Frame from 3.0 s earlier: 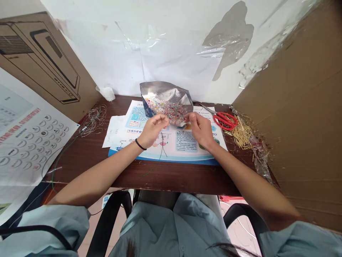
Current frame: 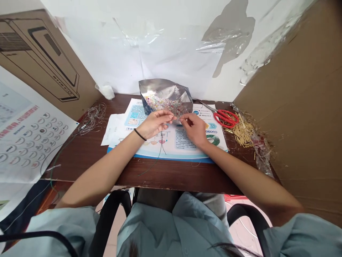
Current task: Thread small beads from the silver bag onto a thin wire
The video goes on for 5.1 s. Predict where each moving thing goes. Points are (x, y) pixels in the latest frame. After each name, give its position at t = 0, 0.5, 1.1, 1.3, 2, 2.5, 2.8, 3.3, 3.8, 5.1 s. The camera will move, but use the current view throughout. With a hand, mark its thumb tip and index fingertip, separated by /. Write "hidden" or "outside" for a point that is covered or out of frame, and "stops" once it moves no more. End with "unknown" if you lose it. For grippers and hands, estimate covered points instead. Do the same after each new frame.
left hand: (174, 117)/(173, 116) (177, 123)/(176, 121) (177, 123)/(176, 122) (177, 123)/(176, 122) (178, 124)/(176, 125) (179, 122)/(175, 126) (175, 118)/(171, 122) (160, 109)/(160, 113) (158, 106)/(156, 111) (165, 114)/(165, 116)
right hand: (182, 118)/(180, 120) (181, 120)/(179, 117) (180, 121)/(178, 123) (179, 121)/(178, 124) (177, 123)/(175, 124) (178, 123)/(175, 124) (179, 121)/(178, 123) (178, 127)/(177, 130) (180, 131)/(178, 131) (190, 114)/(189, 116)

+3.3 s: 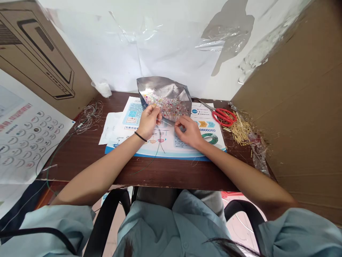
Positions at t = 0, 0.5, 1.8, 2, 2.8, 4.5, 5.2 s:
left hand: (159, 108)/(158, 113) (156, 105)/(155, 111) (164, 113)/(164, 116) (161, 116)/(160, 118) (150, 110)/(150, 93) (167, 99)/(165, 99) (167, 102)/(173, 99)
right hand: (177, 126)/(176, 129) (178, 130)/(177, 131) (189, 113)/(188, 115) stops

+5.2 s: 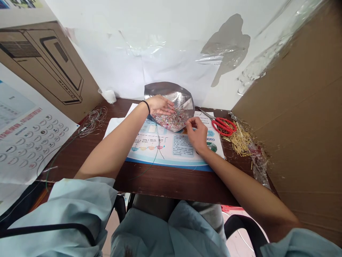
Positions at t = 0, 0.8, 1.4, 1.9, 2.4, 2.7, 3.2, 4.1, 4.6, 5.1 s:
left hand: (168, 110)/(174, 107) (169, 109)/(174, 105) (161, 112)/(166, 112) (155, 119)/(158, 121) (159, 116)/(161, 117) (160, 122)/(162, 121) (161, 122)/(162, 123) (158, 115)/(162, 114) (164, 119)/(165, 120) (166, 117)/(168, 116)

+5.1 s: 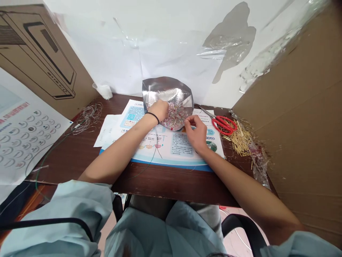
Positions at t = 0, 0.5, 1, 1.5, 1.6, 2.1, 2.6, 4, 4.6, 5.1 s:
left hand: (165, 114)/(167, 114) (166, 96)/(169, 92) (165, 97)/(170, 93) (166, 98)/(171, 92) (166, 98)/(172, 92) (166, 99)/(170, 91) (167, 101)/(171, 87) (164, 100)/(168, 89) (169, 97)/(170, 85) (163, 112)/(168, 111)

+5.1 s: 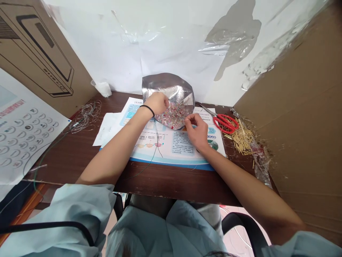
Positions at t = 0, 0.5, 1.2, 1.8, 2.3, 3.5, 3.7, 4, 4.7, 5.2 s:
left hand: (164, 110)/(168, 109) (167, 114)/(168, 113) (173, 106)/(175, 108) (171, 127)/(172, 125) (166, 112)/(172, 112) (164, 113)/(170, 114) (165, 111)/(171, 111) (166, 113)/(169, 114) (167, 117)/(172, 118) (164, 114)/(169, 115)
right hand: (188, 120)/(187, 122) (187, 120)/(187, 122) (187, 120)/(187, 121) (181, 123)/(178, 126) (184, 121)/(182, 123) stops

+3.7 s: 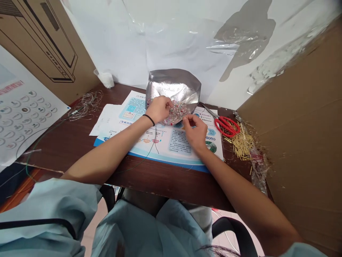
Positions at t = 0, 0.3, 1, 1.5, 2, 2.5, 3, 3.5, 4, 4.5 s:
left hand: (166, 108)/(172, 109) (167, 110)/(170, 111) (168, 114)/(173, 116) (165, 110)/(170, 112) (164, 116)/(166, 118) (163, 110)/(166, 111) (166, 110)/(170, 114) (170, 111)/(171, 113) (172, 111)/(173, 112) (175, 107)/(178, 108)

